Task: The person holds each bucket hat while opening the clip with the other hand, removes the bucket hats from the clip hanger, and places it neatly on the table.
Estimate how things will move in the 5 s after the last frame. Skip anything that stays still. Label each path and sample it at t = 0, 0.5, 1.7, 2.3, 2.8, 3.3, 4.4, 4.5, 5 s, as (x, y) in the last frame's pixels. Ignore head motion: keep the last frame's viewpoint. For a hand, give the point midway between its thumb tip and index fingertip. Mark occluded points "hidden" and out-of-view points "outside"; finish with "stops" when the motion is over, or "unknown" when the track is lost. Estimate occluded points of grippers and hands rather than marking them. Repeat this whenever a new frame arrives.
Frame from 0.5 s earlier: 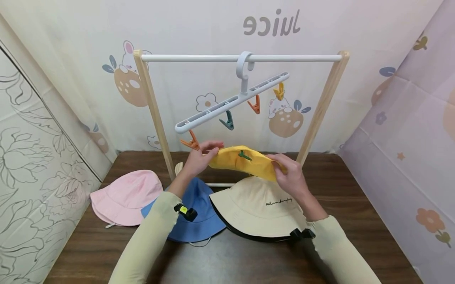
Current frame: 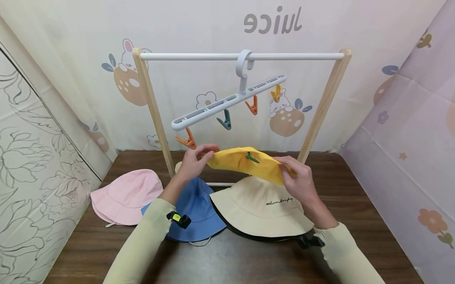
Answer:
yellow bucket hat: (249, 164) (255, 167) (284, 182) (303, 185) (318, 192) (329, 193) (328, 208) (328, 207) (321, 205)
left hand: (222, 150) (217, 155) (200, 171) (190, 175) (180, 176) (169, 173) (161, 173) stops
right hand: (284, 164) (293, 168) (329, 181) (351, 185) (367, 191) (376, 191) (368, 204) (367, 203) (355, 200)

